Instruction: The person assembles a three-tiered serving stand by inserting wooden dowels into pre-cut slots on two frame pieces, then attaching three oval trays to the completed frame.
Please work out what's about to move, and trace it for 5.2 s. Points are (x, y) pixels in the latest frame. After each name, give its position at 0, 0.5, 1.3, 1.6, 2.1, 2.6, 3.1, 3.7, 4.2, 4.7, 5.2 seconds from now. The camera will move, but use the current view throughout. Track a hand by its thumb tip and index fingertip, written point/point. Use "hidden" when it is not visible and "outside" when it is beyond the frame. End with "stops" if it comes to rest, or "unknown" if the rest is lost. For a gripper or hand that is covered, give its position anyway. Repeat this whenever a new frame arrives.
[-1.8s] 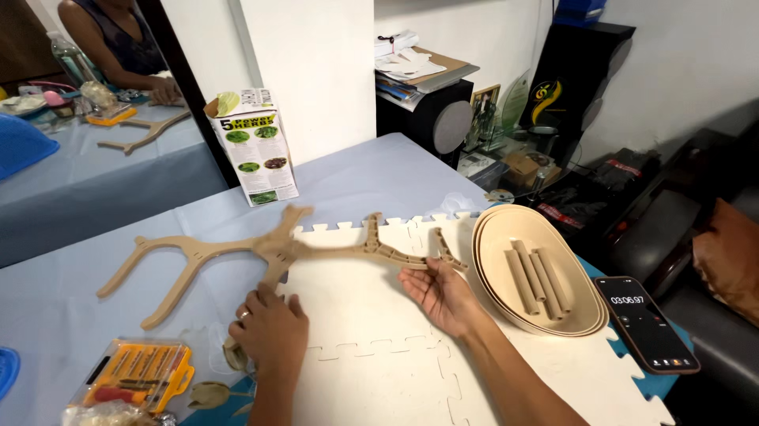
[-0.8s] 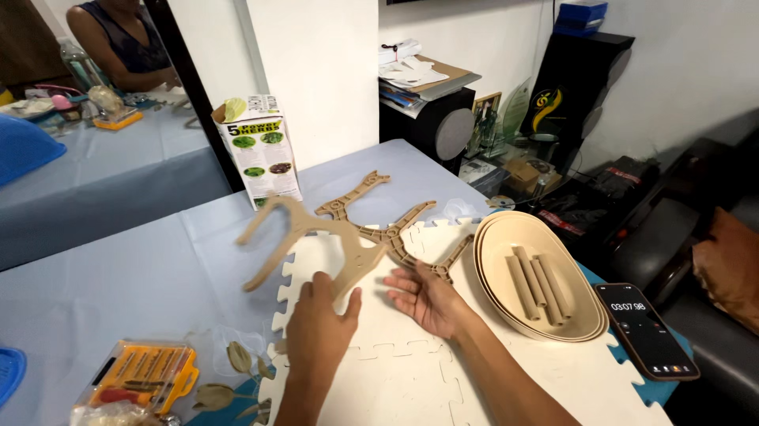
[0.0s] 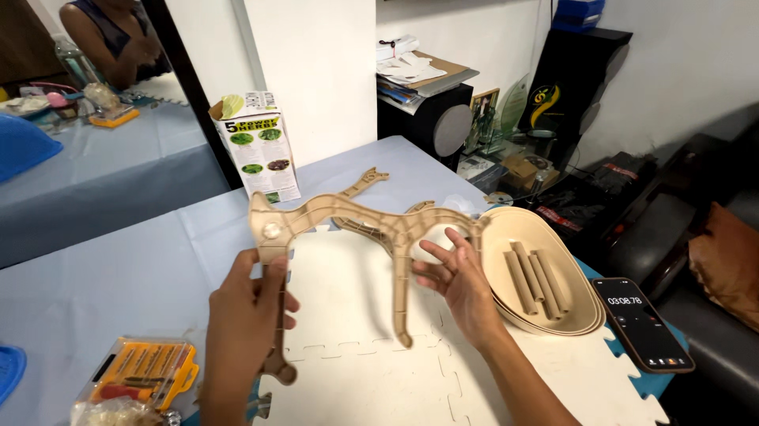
tan branched stand side frame: (401, 230) (343, 192) (300, 316) (339, 375) (366, 382) (348, 305) (344, 264) (343, 258) (340, 259) (346, 262) (346, 262)
tan hollow dowel: (529, 271) (529, 271) (529, 271) (529, 271) (529, 271) (529, 271) (529, 271) (529, 271) (525, 255) (521, 237) (458, 306)
left hand: (287, 254)/(285, 267) (286, 264)/(295, 267) (241, 278)/(268, 264) (249, 292)/(265, 282) (338, 288)/(336, 288) (333, 284)/(336, 283) (356, 299)/(352, 293) (398, 348)/(378, 323) (399, 352)/(367, 334) (441, 355)/(421, 321) (441, 350)/(425, 325)
right hand: (462, 246)/(448, 228) (381, 304)/(370, 292) (436, 367)/(457, 368) (486, 392)/(519, 407) outside/(475, 408) (434, 414)/(420, 376) (408, 350)/(406, 321) (466, 295)/(467, 275) (503, 277)/(515, 248) (516, 240)/(516, 222) (468, 259)/(464, 278)

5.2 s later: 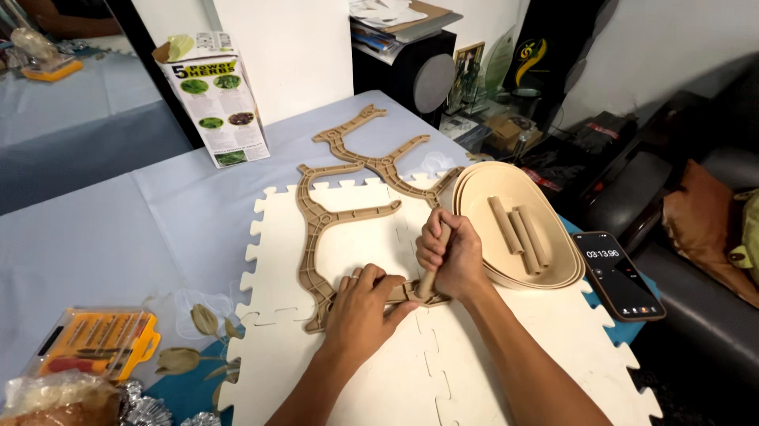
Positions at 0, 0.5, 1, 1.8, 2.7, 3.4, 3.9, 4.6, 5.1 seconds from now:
tan branched stand side frame: (317, 219) (317, 219) (317, 219) (317, 219) (317, 219) (319, 219) (307, 225) (330, 228) (330, 228)
tan hollow dowel: (434, 260) (429, 277) (425, 279) (422, 281) (421, 271) (433, 279) (434, 273) stops
tan hollow dowel: (505, 225) (505, 225) (505, 225) (505, 225) (505, 225) (505, 225) (488, 207) (361, 280) (349, 300)
left hand: (416, 306)/(401, 281) (415, 310)/(408, 285) (414, 309)/(414, 289) (414, 308)/(412, 289) (413, 308)/(412, 290) (373, 314)/(368, 292) (388, 308)/(381, 288) (355, 287)/(344, 265) (358, 294)/(347, 262)
right hand: (446, 211)/(441, 232) (438, 223)/(441, 247) (433, 221)/(441, 250) (429, 230)/(436, 260) (430, 237)/(437, 266) (430, 237)/(432, 263) (486, 221)/(499, 195) (419, 225)/(393, 266) (380, 258)/(378, 283)

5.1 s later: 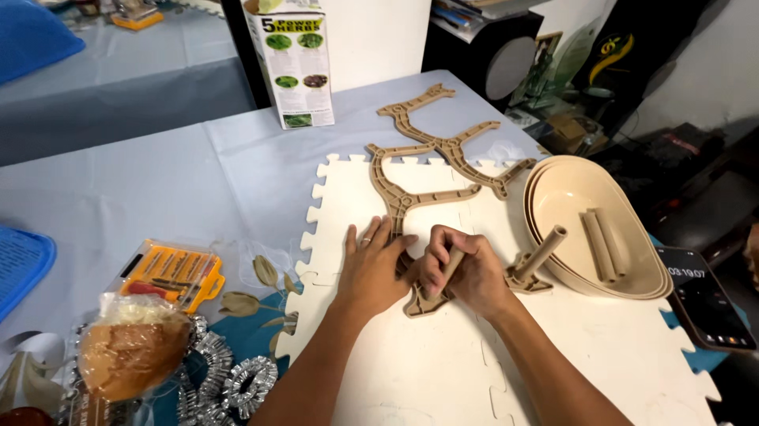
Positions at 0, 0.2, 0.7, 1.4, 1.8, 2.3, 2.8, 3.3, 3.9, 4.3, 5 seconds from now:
tan branched stand side frame: (398, 201) (398, 201) (398, 201) (398, 201) (398, 201) (398, 201) (398, 225) (425, 254) (440, 281) (433, 280) (427, 273)
tan hollow dowel: (540, 253) (540, 253) (540, 253) (540, 253) (540, 253) (540, 253) (542, 325) hidden hidden hidden hidden
tan hollow dowel: (448, 267) (445, 267) (440, 273) (441, 270) (441, 270) (441, 271) (413, 316) (372, 343) (397, 377) (417, 403) (432, 398)
tan hollow dowel: (598, 246) (598, 246) (598, 246) (598, 246) (598, 246) (598, 246) (595, 238) (592, 230) (499, 243) (461, 249) (451, 243)
left hand: (419, 271)/(411, 238) (418, 272)/(412, 238) (417, 273)/(413, 238) (418, 274)/(412, 238) (416, 275)/(412, 237) (416, 269)/(406, 241) (420, 260)/(393, 273) (426, 281)/(393, 291) (445, 298)/(422, 282) (439, 300)/(428, 259) (437, 295)/(418, 242)
right hand: (458, 236)/(450, 261) (454, 234)/(448, 265) (449, 231)/(457, 262) (451, 233)/(455, 266) (450, 239)/(454, 273) (451, 245)/(448, 279) (609, 215)/(598, 215) (581, 255)/(610, 232) (521, 204)/(503, 219) (495, 206)/(476, 239) (456, 205)/(467, 243)

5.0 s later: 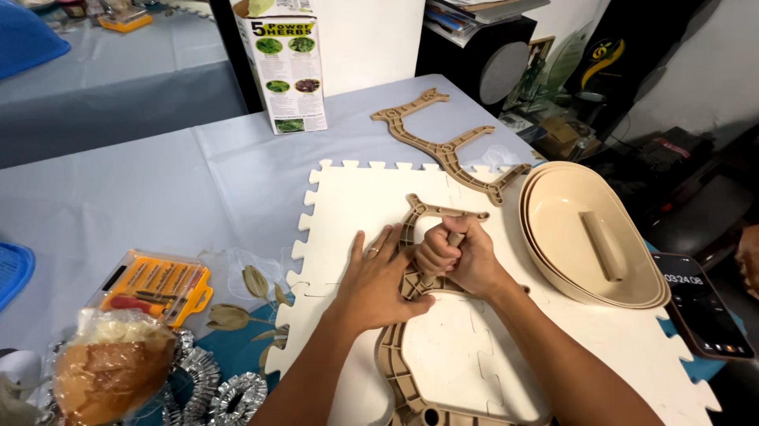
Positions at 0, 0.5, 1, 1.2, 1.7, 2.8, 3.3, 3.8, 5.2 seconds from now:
tan branched stand side frame: (420, 282) (420, 282) (420, 282) (420, 282) (420, 282) (421, 282) (419, 302) (425, 335) (424, 341)
tan hollow dowel: (446, 252) (446, 250) (444, 251) (439, 260) (439, 254) (436, 261) (430, 282) (440, 324) (441, 329)
tan hollow dowel: (601, 246) (601, 246) (601, 246) (601, 246) (601, 246) hidden hidden (600, 180) (459, 234)
left hand: (432, 305)/(412, 250) (434, 303)/(411, 249) (432, 301)/(413, 248) (433, 301)/(416, 246) (432, 300)/(416, 240) (435, 300)/(420, 255) (436, 315)/(414, 281) (447, 293)/(429, 299) (433, 290)/(433, 250)
right hand: (450, 213)/(462, 252) (448, 213)/(460, 249) (446, 218)/(458, 254) (440, 226)/(455, 259) (441, 222)/(453, 259) (573, 158)/(549, 166) (566, 226)/(588, 204) (591, 184)/(597, 158) (470, 193)/(472, 229)

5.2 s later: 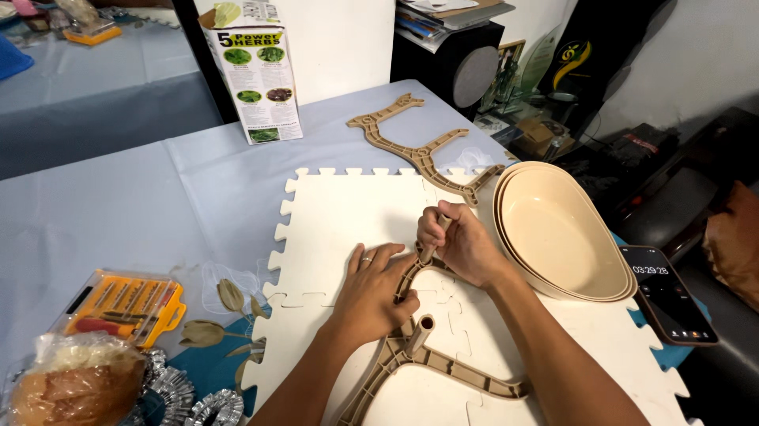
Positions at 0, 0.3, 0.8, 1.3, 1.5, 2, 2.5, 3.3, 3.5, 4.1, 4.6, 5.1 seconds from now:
tan branched stand side frame: (404, 349) (404, 349) (404, 349) (404, 349) (404, 349) (404, 349) (405, 354) (347, 300) (347, 300) (350, 300) (347, 294) (341, 287)
tan branched stand side frame: (421, 156) (421, 156) (421, 156) (421, 156) (421, 156) (421, 156) (421, 156) (425, 149) (424, 152) (403, 164) (386, 137) (395, 109)
tan hollow dowel: (420, 337) (420, 337) (420, 337) (420, 337) (420, 337) (420, 337) (418, 339) (352, 282) (352, 283) (352, 284) (348, 276) (342, 269)
tan hollow dowel: (433, 240) (432, 243) (433, 240) (433, 240) (432, 239) (434, 241) (434, 245) (348, 195) (348, 198) (349, 198) (342, 193) (330, 187)
left hand: (412, 297)/(411, 257) (413, 298)/(411, 256) (414, 298)/(412, 257) (412, 298)/(412, 258) (413, 297)/(412, 259) (412, 299)/(412, 260) (421, 292)/(412, 259) (344, 243)/(330, 236) (346, 247)/(333, 237) (350, 256)/(333, 231) (339, 249)/(328, 229) (327, 235)/(323, 229)
right hand: (444, 198)/(447, 234) (448, 202)/(447, 240) (443, 202)/(445, 231) (445, 204)/(440, 238) (443, 206)/(437, 241) (448, 202)/(433, 244) (448, 209)/(422, 246) (444, 213)/(459, 175) (433, 200)/(452, 168) (409, 198)/(424, 198) (407, 191)/(419, 189) (416, 181)/(425, 184)

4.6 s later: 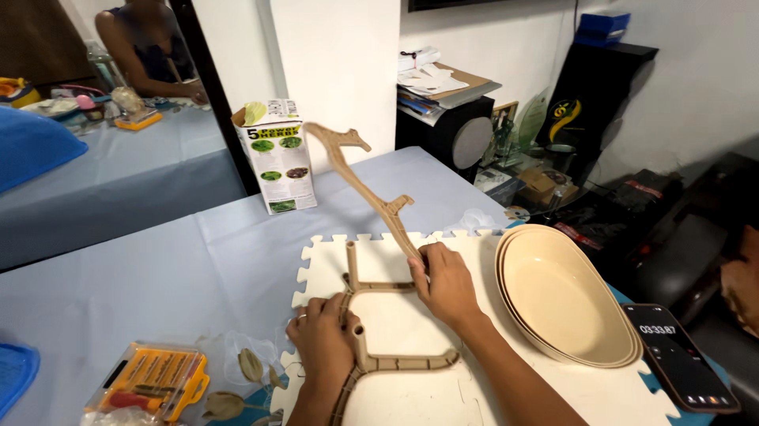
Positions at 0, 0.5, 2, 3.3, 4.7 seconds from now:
tan branched stand side frame: (361, 363) (354, 357) (356, 309) (364, 312) (364, 312)
tan branched stand side frame: (389, 212) (395, 190) (493, 210) (467, 306) (406, 211)
tan hollow dowel: hidden hidden (470, 406) (487, 395) hidden
tan hollow dowel: hidden hidden (349, 412) (373, 402) hidden
tan hollow dowel: (361, 346) (354, 339) (357, 287) (378, 283) hidden
tan hollow dowel: (352, 265) (341, 262) (348, 227) (360, 226) (360, 226)
left hand: (351, 317)/(341, 298) (340, 305)/(336, 300) (368, 320)/(347, 293) (263, 287)/(332, 286) (384, 354)/(365, 310)
right hand: (411, 261)/(422, 258) (418, 253)/(427, 254) (525, 263)/(498, 247) (531, 288)/(498, 309) outside/(479, 361)

